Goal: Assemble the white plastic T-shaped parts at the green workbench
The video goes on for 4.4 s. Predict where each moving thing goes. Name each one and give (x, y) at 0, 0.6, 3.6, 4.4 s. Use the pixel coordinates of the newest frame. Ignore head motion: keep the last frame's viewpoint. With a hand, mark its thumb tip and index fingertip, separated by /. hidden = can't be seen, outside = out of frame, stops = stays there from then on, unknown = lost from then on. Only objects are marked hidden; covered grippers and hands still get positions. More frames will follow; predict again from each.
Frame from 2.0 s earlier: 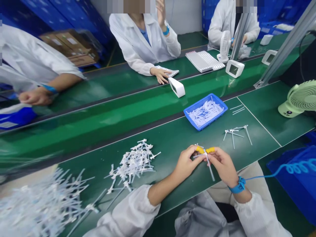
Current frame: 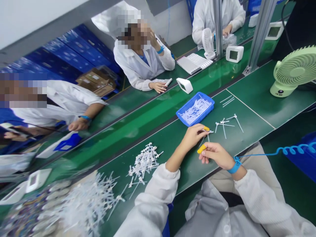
white plastic T-shaped part: (208, 133) (210, 126) stops
left hand: (209, 132)/(209, 131) (155, 144)/(153, 139) (169, 138)/(172, 137) (171, 154)/(170, 148)
right hand: (200, 153)/(201, 156) (206, 144)/(206, 144) (210, 142)/(211, 142) (176, 144)/(179, 146)

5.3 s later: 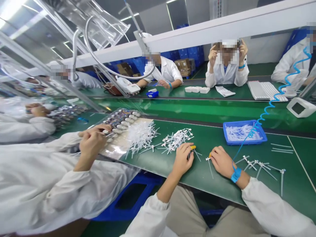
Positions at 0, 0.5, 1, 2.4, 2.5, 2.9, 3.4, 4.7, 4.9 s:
white plastic T-shaped part: (208, 161) (208, 161) (208, 161) (212, 170) (212, 170) (213, 171) stops
short translucent tube: hidden hidden hidden (214, 145) (212, 151) (215, 167) (215, 168) hidden hidden
right hand: (211, 157)/(209, 160) (241, 132)/(237, 131) (233, 136)/(233, 138) (222, 148)/(217, 150) (217, 155)/(214, 156) (214, 164)/(215, 165) (215, 168)/(216, 169) (214, 168)/(208, 162) (214, 169)/(206, 165)

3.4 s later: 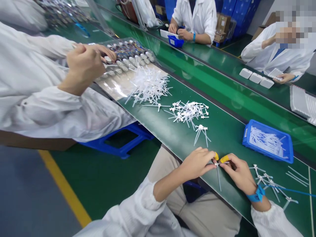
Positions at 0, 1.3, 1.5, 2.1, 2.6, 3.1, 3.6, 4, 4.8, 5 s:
white plastic T-shaped part: (217, 165) (217, 167) (218, 167) (219, 168) (219, 168) (218, 167) (219, 167) (223, 175) (224, 171) (224, 172)
left hand: (216, 167)/(213, 163) (218, 167)/(211, 164) (217, 167)/(212, 163) (217, 166)/(212, 162) (215, 165)/(211, 165) (214, 167)/(213, 165) (219, 166)/(216, 166) (222, 171)/(220, 172) (222, 170)/(221, 173) (222, 169)/(219, 174)
right hand: (220, 163)/(220, 165) (219, 163)/(215, 153) (219, 164)/(212, 156) (221, 165)/(213, 158) (219, 164)/(218, 171) (222, 168)/(218, 162) (231, 170)/(225, 164) (226, 173)/(220, 171) (225, 171)/(222, 179) (224, 172)/(221, 177)

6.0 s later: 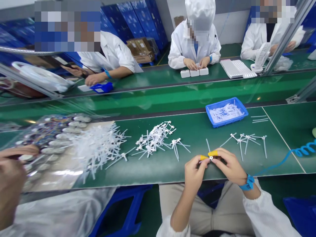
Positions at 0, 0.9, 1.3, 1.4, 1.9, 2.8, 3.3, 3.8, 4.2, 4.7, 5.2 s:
white plastic T-shaped part: (210, 157) (210, 156) (210, 158) (209, 158) (224, 139) (228, 135) stops
white plastic T-shaped part: hidden hidden hidden hidden hidden (177, 145) (167, 150) (202, 158) (202, 156) (200, 151) (195, 150)
left hand: (207, 158)/(208, 163) (209, 157)/(209, 160) (210, 158)/(211, 162) (210, 158)/(210, 162) (222, 142)/(222, 144) (174, 151)/(176, 147) (166, 151)/(166, 147) (200, 156)/(207, 156) (198, 157)/(205, 156) (197, 153)/(202, 152) (196, 150)/(198, 148)
right hand: (213, 159)/(208, 158) (212, 157)/(208, 158) (213, 157)/(213, 167) (212, 158)/(212, 165) (213, 159)/(210, 160) (212, 158)/(207, 153) (220, 146)/(224, 134) (228, 131)/(226, 128) (219, 116)/(222, 117) (219, 109)/(219, 111) (207, 143)/(209, 147)

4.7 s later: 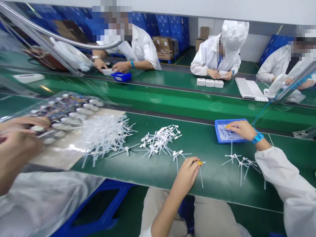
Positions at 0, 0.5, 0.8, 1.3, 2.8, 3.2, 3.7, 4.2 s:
left hand: (197, 166)/(202, 166) (196, 163)/(199, 161) (198, 163)/(198, 160) (201, 163)/(201, 159) (201, 171)/(202, 167) (202, 171)/(201, 169) (203, 170)/(201, 170) (203, 169)/(200, 171)
right hand: (227, 127)/(226, 129) (211, 162)/(211, 165) (208, 169)/(207, 167) (207, 169)/(207, 166) (209, 166)/(208, 170) (207, 167)/(205, 172) (208, 166)/(203, 162) (207, 167)/(203, 167)

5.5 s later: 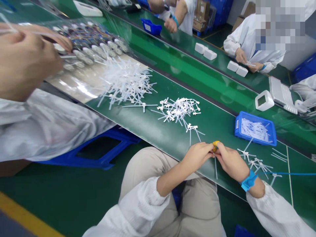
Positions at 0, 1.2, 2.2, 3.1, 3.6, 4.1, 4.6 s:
white plastic T-shaped part: (215, 155) (214, 156) (222, 158) (222, 162) (222, 162) (224, 156) (231, 145)
left hand: (214, 155)/(212, 154) (212, 155)/(213, 152) (219, 159)/(219, 159) (220, 161)/(221, 163) (219, 161)/(219, 162) (221, 152)/(218, 154) (207, 137)/(211, 131)
right hand: (218, 154)/(212, 149) (216, 156)/(215, 158) (224, 160)/(221, 156) (223, 164)/(221, 161) (223, 162)/(219, 162) (234, 158)/(231, 156) (247, 160)/(245, 154)

